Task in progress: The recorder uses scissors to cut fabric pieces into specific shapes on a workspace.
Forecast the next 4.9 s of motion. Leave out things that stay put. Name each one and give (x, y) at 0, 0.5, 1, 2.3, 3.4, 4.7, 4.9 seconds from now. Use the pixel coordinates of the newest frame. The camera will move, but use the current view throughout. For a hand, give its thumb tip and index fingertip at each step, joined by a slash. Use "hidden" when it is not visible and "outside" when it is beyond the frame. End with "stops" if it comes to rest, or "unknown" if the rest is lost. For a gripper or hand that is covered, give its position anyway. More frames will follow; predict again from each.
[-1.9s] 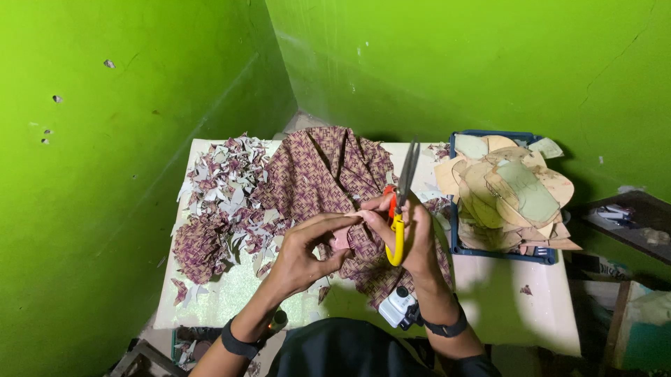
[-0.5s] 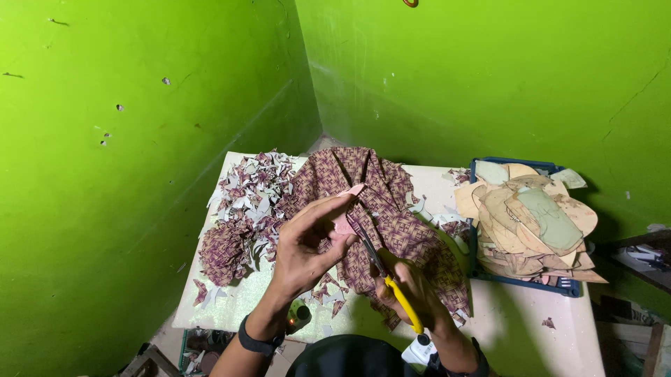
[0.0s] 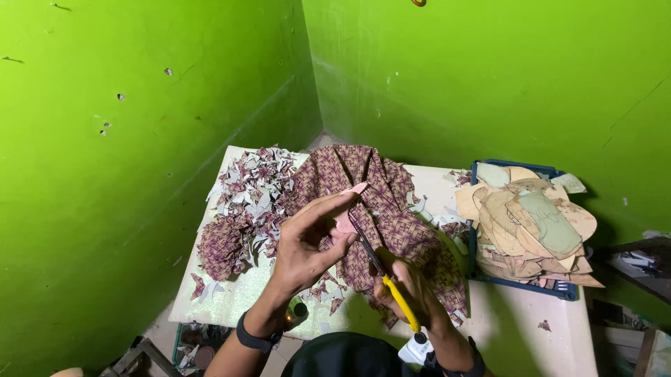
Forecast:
scissors with yellow and red handles: (383, 273) (385, 274) (382, 274) (411, 259) (425, 268) (408, 304) (408, 303)
small pink pattern template: (347, 214) (347, 214) (345, 214) (336, 238) (334, 250) (325, 270) (323, 271)
small purple patterned fabric cutout: (352, 213) (353, 213) (350, 213) (344, 238) (343, 255) (335, 279) (332, 281)
left hand: (353, 238)/(350, 195) (355, 239)/(350, 197) (352, 240)/(347, 197) (340, 267)/(351, 222) (314, 275)/(356, 242) (298, 297)/(359, 278) (294, 299)/(357, 279)
right hand: (375, 286)/(378, 266) (375, 288)/(381, 272) (377, 298)/(384, 284) (394, 276)/(393, 264) (432, 283)/(409, 267) (420, 334)/(410, 308) (422, 333)/(413, 311)

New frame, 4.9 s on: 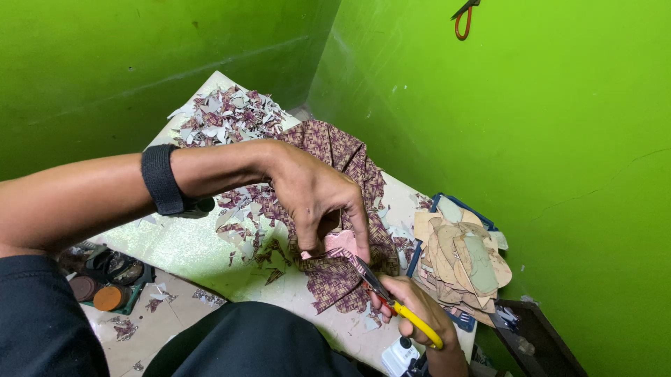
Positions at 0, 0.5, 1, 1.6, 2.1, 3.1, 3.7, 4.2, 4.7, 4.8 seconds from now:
scissors with yellow and red handles: (389, 297) (389, 299) (387, 298) (387, 300) (384, 294) (340, 198) (277, 217) (262, 202) (254, 256) (252, 265)
small pink pattern template: (339, 243) (340, 239) (344, 246) (347, 252) (352, 253) (294, 191) (225, 188) (225, 177) (203, 149) (203, 148)
small purple patterned fabric cutout: (345, 256) (343, 251) (344, 255) (345, 262) (350, 263) (301, 191) (237, 198) (227, 184) (204, 154) (205, 152)
left hand: (303, 260)/(366, 262) (307, 252)/(370, 258) (315, 260)/(375, 265) (317, 265)/(377, 274) (321, 267)/(382, 271) (287, 200)/(304, 171) (218, 196)/(228, 191) (209, 189)/(213, 187) (195, 155)/(207, 157) (196, 153)/(205, 155)
right hand: (412, 327)/(379, 305) (413, 328)/(384, 314) (409, 328)/(384, 314) (407, 327)/(381, 311) (408, 321)/(378, 306) (304, 200)/(317, 199) (248, 208)/(261, 205) (235, 195)/(248, 192) (238, 256)/(250, 252) (241, 271)/(253, 263)

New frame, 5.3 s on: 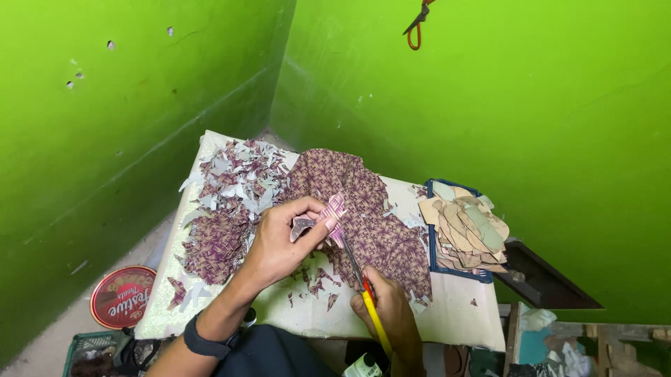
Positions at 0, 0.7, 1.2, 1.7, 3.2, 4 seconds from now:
scissors with yellow and red handles: (363, 287) (406, 298) (396, 304) (360, 293) (323, 263) (331, 261)
small pink pattern template: (331, 216) (372, 224) (355, 229) (325, 214) (305, 213) (308, 217)
small purple patterned fabric cutout: (334, 219) (374, 226) (357, 231) (326, 214) (308, 211) (312, 214)
left hand: (332, 221)/(330, 222) (373, 229)/(366, 224) (357, 235)/(353, 234) (324, 227)/(321, 222) (306, 221)/(306, 221) (316, 224)/(313, 229)
right hand: (349, 295)/(362, 284) (396, 307)/(404, 291) (384, 313)/(397, 301) (348, 305)/(366, 301) (301, 271)/(328, 257) (311, 267)/(337, 267)

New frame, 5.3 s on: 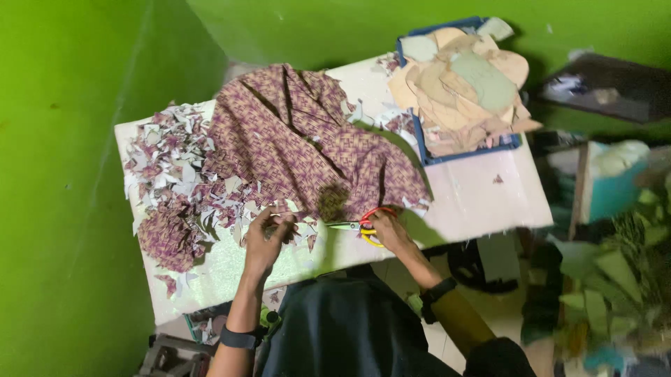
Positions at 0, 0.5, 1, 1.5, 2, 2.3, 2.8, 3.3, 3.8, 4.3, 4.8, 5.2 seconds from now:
scissors with yellow and red handles: (362, 225) (375, 219) (375, 219) (375, 219) (375, 219) (375, 219) (375, 219) (375, 219) (375, 219) (370, 214) (384, 203) (397, 185)
small pink pattern template: (281, 220) (303, 223) (291, 238) (224, 237) (207, 235) (197, 234) (180, 232) (306, 241) (331, 245) (317, 245) (317, 212) (373, 206)
small purple patterned fabric cutout: (283, 223) (307, 225) (294, 238) (227, 236) (163, 209) (163, 211) hidden hidden hidden hidden hidden hidden
left hand: (290, 218)/(290, 216) (310, 220)/(306, 218) (289, 237)/(289, 241) (206, 246)/(210, 245) (156, 212)/(158, 216) (151, 219)/(139, 215) (180, 231)/(180, 241) (301, 238)/(306, 245) (334, 254)/(335, 256) (316, 244)/(314, 245) (316, 216)/(314, 215) (373, 207)/(367, 202)
right hand: (379, 226)/(370, 218) (346, 227)/(343, 206) (308, 232)/(304, 228) (240, 229)/(241, 227) (167, 205)/(170, 202) (175, 201)/(176, 194) (193, 237)/(195, 229) (321, 243)/(320, 242) (395, 240)/(396, 233) (385, 212)/(379, 201) (385, 215)/(390, 203) (386, 204)/(394, 192)

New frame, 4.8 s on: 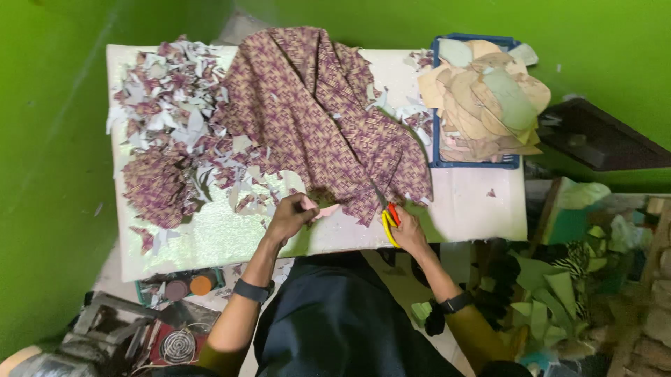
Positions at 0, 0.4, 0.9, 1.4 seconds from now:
scissors with yellow and red handles: (385, 210) (404, 196) (450, 206) (449, 209)
small pink pattern template: (319, 208) (376, 213) hidden hidden
large purple patterned cloth: (321, 120) (321, 120) (330, 133) (325, 135)
left hand: (317, 212)/(315, 211) (378, 213)/(372, 207) (371, 227)/(375, 217) (322, 201)/(326, 208)
right hand: (383, 222)/(390, 211) (389, 212)/(399, 202) (442, 222)/(450, 208) (449, 228)/(455, 212)

